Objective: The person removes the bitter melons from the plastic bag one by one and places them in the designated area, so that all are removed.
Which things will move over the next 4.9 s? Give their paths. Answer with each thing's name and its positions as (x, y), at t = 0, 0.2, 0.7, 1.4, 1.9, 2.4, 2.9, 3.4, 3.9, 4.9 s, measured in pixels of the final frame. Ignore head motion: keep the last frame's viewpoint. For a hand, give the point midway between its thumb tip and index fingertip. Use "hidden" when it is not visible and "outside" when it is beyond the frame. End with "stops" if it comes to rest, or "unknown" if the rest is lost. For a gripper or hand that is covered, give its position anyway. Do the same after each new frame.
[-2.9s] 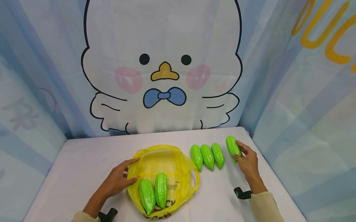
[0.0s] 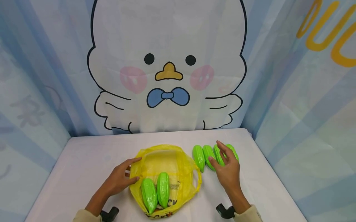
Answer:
green bitter melon: (163, 189) (163, 189) (163, 189) (163, 189) (163, 189) (164, 190) (164, 189) (167, 183) (174, 174) (191, 160)
right hand: (213, 149) (207, 152) (194, 159) (176, 171) (167, 179) (163, 184) (163, 184) (167, 179) (173, 170) (192, 157)

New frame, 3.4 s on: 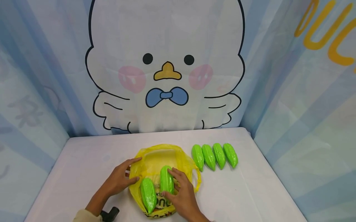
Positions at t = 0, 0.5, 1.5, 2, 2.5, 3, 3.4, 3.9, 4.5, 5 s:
green bitter melon: (166, 183) (173, 174) (190, 159) (201, 154) (211, 151) (220, 149) (226, 146) (232, 144) (239, 146) (242, 149)
right hand: (166, 178) (172, 170) (191, 157) (202, 152) (212, 150) (220, 146) (226, 143) (234, 141) (241, 142) (243, 144)

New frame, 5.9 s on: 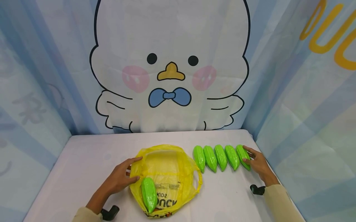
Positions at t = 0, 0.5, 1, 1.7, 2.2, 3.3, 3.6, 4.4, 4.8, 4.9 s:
right hand: (243, 153) (244, 150) (237, 145) (222, 145) (210, 148) (177, 164) (170, 167) (157, 179) (152, 184) (151, 185)

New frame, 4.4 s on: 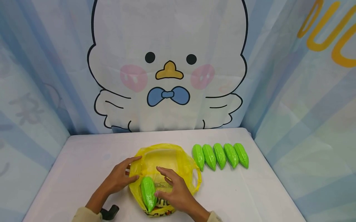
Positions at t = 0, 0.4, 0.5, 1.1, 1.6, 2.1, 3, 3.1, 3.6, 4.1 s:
green bitter melon: (148, 194) (148, 194) (148, 194) (149, 194) (150, 192) (155, 186) (168, 171) (169, 170) (177, 164) (186, 158)
right hand: (157, 178) (151, 183) (151, 184) (148, 188) (149, 186) (155, 180) (169, 167) (170, 166) (178, 160) (187, 154)

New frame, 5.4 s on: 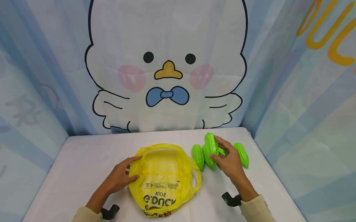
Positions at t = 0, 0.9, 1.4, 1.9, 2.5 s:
green bitter melon: (212, 148) (233, 143) (244, 142) (249, 144) (253, 150)
right hand: (213, 145) (235, 140) (246, 139) (251, 141) (255, 147)

